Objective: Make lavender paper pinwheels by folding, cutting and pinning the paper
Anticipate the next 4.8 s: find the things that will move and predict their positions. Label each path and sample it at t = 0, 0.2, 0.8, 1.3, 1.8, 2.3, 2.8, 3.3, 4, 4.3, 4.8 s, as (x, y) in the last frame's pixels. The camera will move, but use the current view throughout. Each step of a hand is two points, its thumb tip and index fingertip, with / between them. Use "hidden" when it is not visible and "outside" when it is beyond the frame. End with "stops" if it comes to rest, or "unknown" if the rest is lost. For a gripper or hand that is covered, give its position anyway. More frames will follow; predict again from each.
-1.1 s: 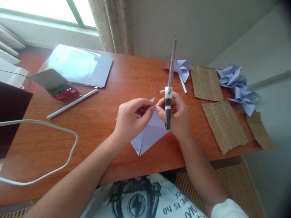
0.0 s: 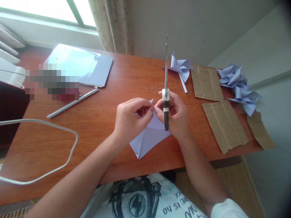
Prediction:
black and white scissors: (166, 94) (172, 89) (169, 89) (169, 90) (170, 89) (171, 89) (172, 89) (176, 87) (174, 89) stops
lavender paper square with diagonal cuts: (145, 126) (145, 125) (145, 123) (145, 122) (144, 121) (145, 121) (145, 121) (145, 114) (146, 118) (146, 119) (147, 120)
left hand: (150, 109)/(153, 112) (151, 109)/(153, 110) (154, 108)/(154, 108) (155, 109)/(155, 108) (155, 109)/(155, 108) (156, 109)/(157, 108) (159, 111)/(157, 107) (162, 113)/(158, 107) (164, 114)/(157, 108) (164, 114)/(157, 108) (162, 110)/(157, 108)
right hand: (152, 108)/(159, 94) (156, 107)/(159, 95) (155, 108)/(159, 95) (154, 109)/(159, 94) (154, 109)/(159, 95) (154, 108)/(160, 93) (155, 107)/(160, 93) (158, 106)/(162, 93) (157, 107)/(161, 94) (157, 107)/(161, 94) (155, 109)/(162, 93)

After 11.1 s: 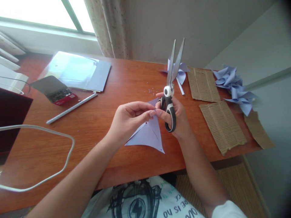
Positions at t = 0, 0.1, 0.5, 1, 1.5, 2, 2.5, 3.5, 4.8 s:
black and white scissors: (169, 91) (168, 91) (168, 92) (171, 91) (168, 92) (165, 95) (150, 104) stops
lavender paper square with diagonal cuts: (146, 124) (146, 123) (146, 124) (148, 124) (145, 124) (141, 119) (133, 113) stops
left hand: (159, 115)/(156, 110) (158, 115)/(156, 110) (158, 115)/(155, 111) (158, 117)/(155, 111) (158, 115)/(153, 111) (151, 108)/(148, 108) (139, 100)/(137, 98) (141, 102)/(139, 99) (141, 101)/(140, 100)
right hand: (154, 111)/(157, 97) (154, 112)/(157, 97) (154, 112)/(157, 98) (155, 112)/(158, 97) (153, 112)/(157, 98) (151, 114)/(156, 97) (148, 116)/(155, 95) (150, 115)/(153, 101) (151, 114)/(152, 102)

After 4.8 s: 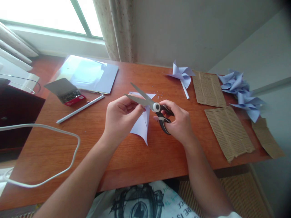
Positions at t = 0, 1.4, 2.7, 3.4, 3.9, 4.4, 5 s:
black and white scissors: (156, 107) (170, 97) hidden (178, 97) (177, 103) (174, 104) (174, 104)
lavender paper square with diagonal cuts: (140, 117) (148, 129) (160, 117) (136, 100) (139, 104) (143, 108) (146, 112)
left hand: (149, 104)/(147, 103) (155, 115)/(156, 113) (153, 106)/(151, 104) (124, 92)/(122, 89) (131, 95)/(129, 94) (136, 97)/(135, 97) (139, 101)/(139, 99)
right hand: (156, 117)/(158, 106) (158, 114)/(163, 102) unknown

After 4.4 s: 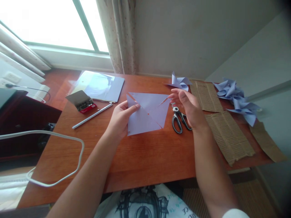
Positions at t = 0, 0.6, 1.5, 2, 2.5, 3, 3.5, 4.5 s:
lavender paper square with diagonal cuts: (148, 114) (151, 117) (151, 116) (150, 113) (151, 114) (150, 115) (155, 111) (156, 111)
left hand: (143, 105)/(141, 104) (145, 107)/(144, 106) (145, 107)/(144, 105) (143, 106)/(142, 103) (145, 107)/(144, 107) (145, 107)/(145, 106) (147, 107)/(147, 107) (99, 110)/(99, 112)
right hand: (180, 93)/(172, 93) (166, 102)/(168, 104) (168, 102)/(171, 109) (168, 101)/(170, 107) (169, 102)/(171, 104) (160, 108)/(160, 106) (164, 103)/(165, 104) (166, 103)/(166, 102)

